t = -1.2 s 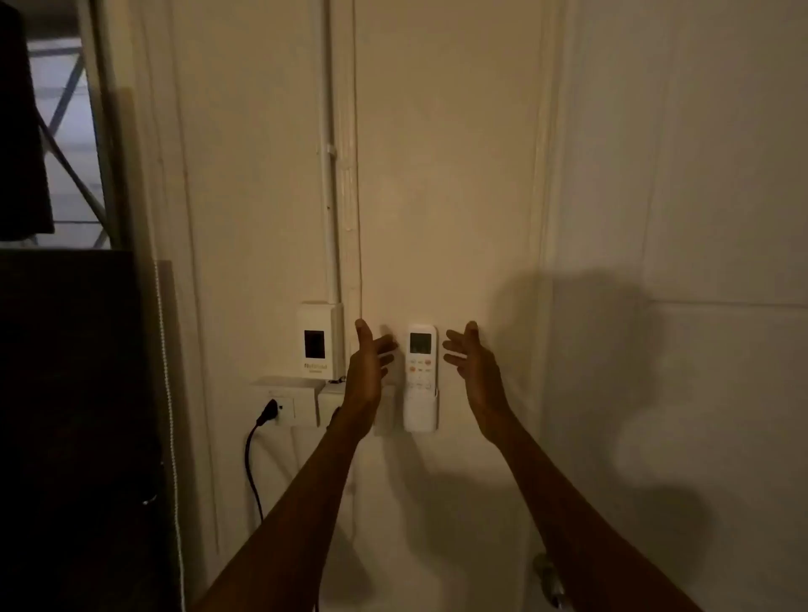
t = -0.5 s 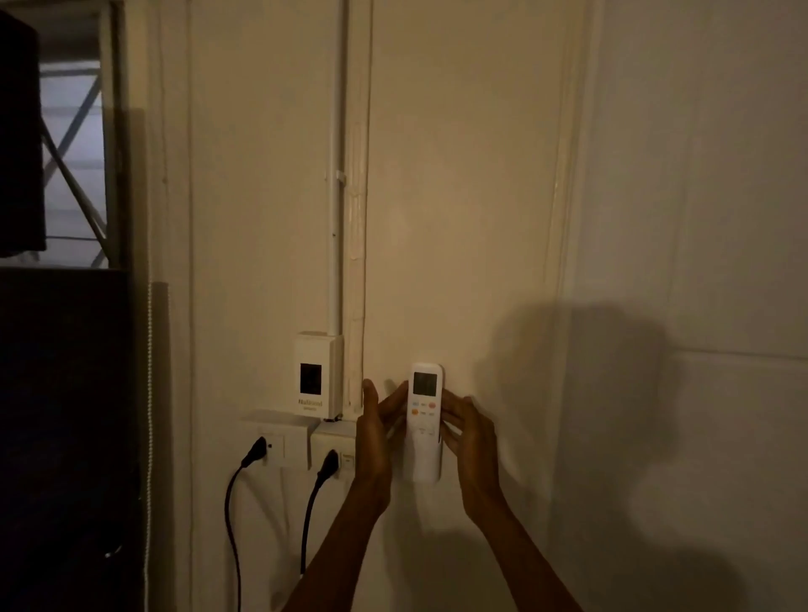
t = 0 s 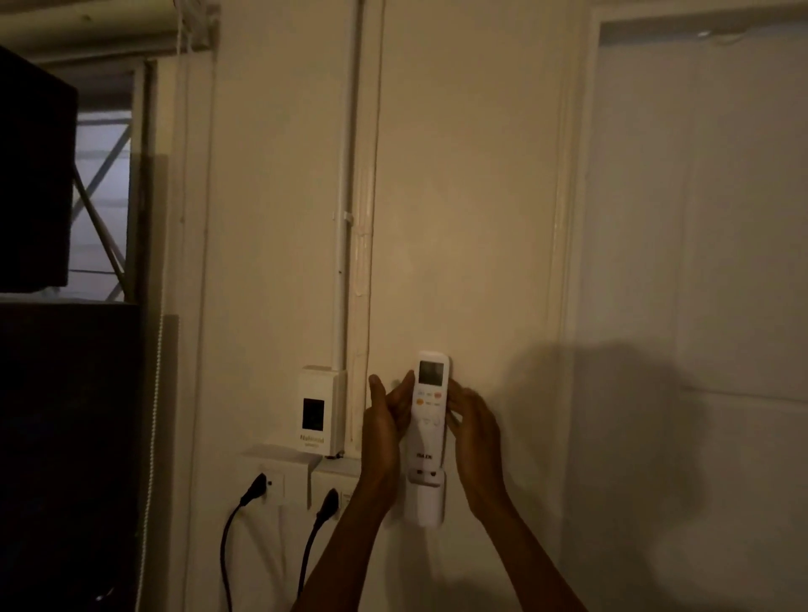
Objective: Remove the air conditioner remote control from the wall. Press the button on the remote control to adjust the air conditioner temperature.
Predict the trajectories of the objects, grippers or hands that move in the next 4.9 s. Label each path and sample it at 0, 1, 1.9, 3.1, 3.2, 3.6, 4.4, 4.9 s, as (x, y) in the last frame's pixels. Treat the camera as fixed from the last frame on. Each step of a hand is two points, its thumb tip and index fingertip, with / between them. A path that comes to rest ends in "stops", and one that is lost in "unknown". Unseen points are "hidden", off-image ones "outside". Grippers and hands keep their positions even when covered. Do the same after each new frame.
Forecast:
white AUX air conditioner remote: (428, 411) (395, 435) outside hidden hidden hidden hidden hidden
left hand: (381, 379)/(416, 375) (347, 395)/(380, 387) outside/(72, 456) unknown
right hand: (443, 390)/(436, 392) (415, 398)/(404, 407) (68, 495)/(32, 490) unknown

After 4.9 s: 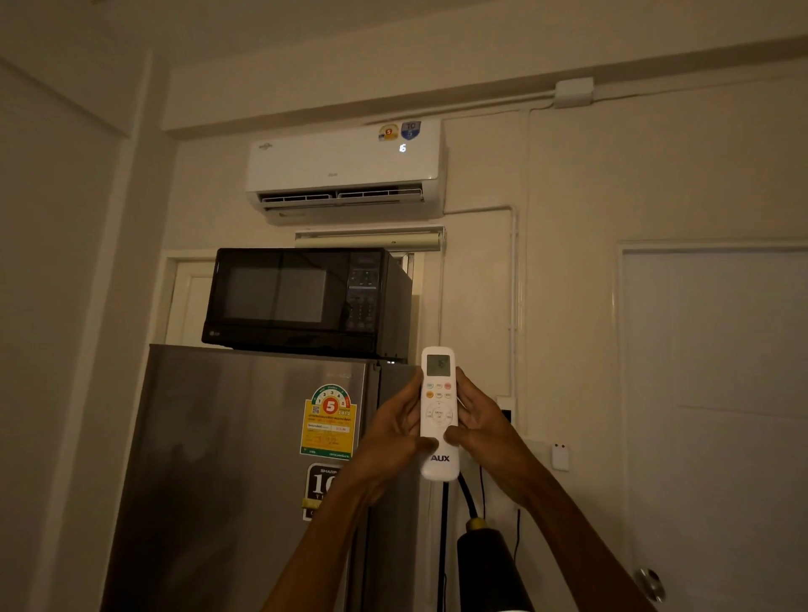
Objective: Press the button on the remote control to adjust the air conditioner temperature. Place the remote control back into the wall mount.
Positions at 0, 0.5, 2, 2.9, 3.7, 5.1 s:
white AUX air conditioner remote: (439, 413) (441, 414) (534, 400) (559, 414) (559, 398) (565, 429)
left hand: (436, 446)/(424, 375) (439, 446)/(425, 378) (536, 430)/(514, 367) (561, 436)/(545, 386) (555, 414)/(547, 380) (562, 434)/(554, 412)
right hand: (442, 436)/(451, 366) (443, 439)/(454, 370) (540, 426)/(539, 360) (566, 435)/(562, 381) (560, 411)/(570, 376) (566, 432)/(566, 409)

